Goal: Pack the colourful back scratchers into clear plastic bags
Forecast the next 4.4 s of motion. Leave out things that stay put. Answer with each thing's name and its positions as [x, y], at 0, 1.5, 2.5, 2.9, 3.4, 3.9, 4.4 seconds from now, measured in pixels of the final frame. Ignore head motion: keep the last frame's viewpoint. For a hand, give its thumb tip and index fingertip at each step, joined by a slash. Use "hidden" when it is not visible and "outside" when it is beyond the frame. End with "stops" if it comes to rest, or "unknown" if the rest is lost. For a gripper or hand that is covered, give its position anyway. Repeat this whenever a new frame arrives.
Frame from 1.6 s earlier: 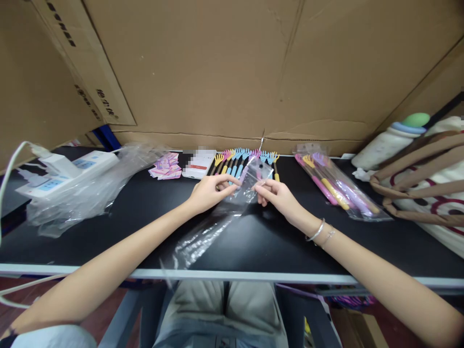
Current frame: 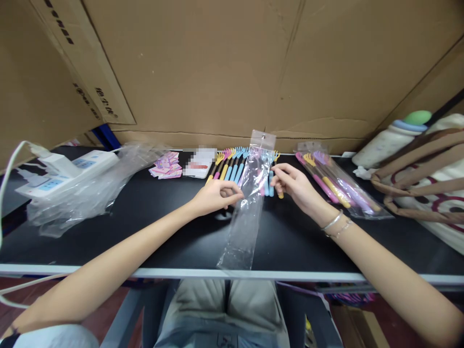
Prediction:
clear plastic bag: [249, 198] [249, 188] [249, 182] stops
left hand: [244, 196]/[241, 199] [247, 202]/[247, 188] [246, 201]/[245, 185] [247, 201]/[244, 184] [245, 199]/[242, 183] [247, 205]/[247, 188] [248, 211]/[250, 204]
right hand: [274, 169]/[273, 172] [253, 196]/[253, 185] [253, 200]/[251, 186] [252, 200]/[251, 187] [255, 196]/[253, 183] [250, 204]/[246, 186] [249, 202]/[248, 204]

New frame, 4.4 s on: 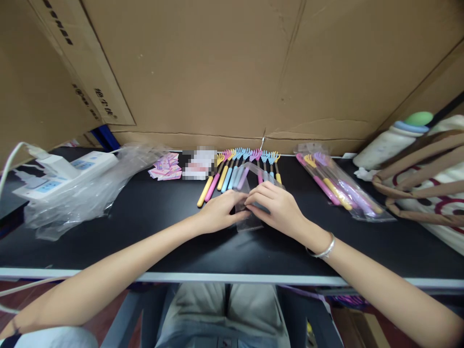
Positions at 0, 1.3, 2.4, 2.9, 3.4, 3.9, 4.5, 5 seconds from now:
clear plastic bag: [250, 181] [248, 187] [247, 184] [245, 179] [247, 179] [246, 181] [241, 186] [242, 185]
yellow back scratcher: [278, 172] [278, 172] [302, 168] [302, 142] [297, 153] [278, 167] [287, 230] [287, 241]
left hand: [248, 213]/[251, 206] [238, 200]/[237, 202] [235, 198]/[235, 200] [233, 192]/[234, 193] [234, 195]/[234, 196] [235, 198]/[236, 198] [238, 200]/[236, 199] [237, 194]/[235, 197]
right hand: [250, 204]/[248, 206] [257, 194]/[259, 197] [303, 174]/[311, 169] [298, 162]/[298, 161] [290, 169]/[292, 164] [284, 176]/[278, 170] [302, 252]/[291, 229] [303, 258]/[291, 238]

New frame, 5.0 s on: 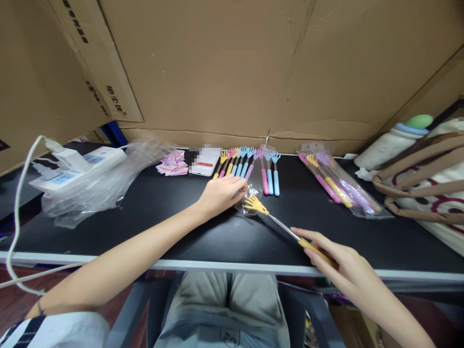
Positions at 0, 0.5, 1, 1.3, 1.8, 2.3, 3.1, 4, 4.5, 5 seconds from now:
clear plastic bag: [248, 182] [243, 179] [223, 167] [213, 172] [204, 173] [198, 175] [210, 185] [215, 189] stops
yellow back scratcher: [291, 234] [289, 227] [281, 203] [279, 193] [265, 181] [258, 187] [257, 188] [254, 188] [239, 192] [233, 189]
left hand: [243, 190]/[241, 193] [245, 194]/[245, 197] [252, 192]/[250, 190] [248, 192]/[248, 173] [241, 190]/[240, 174] [241, 185]/[248, 175] [240, 203]/[247, 173] [231, 188]/[237, 180] [237, 192]/[243, 188] [232, 187]/[239, 182]
right hand: [306, 251]/[294, 233] [303, 246]/[292, 229] [292, 217]/[281, 202] [294, 204]/[282, 192] [279, 186]/[274, 184] [271, 192]/[268, 188] [270, 194]/[267, 189] [277, 192]/[277, 185] [266, 195]/[267, 193] [275, 193]/[274, 190]

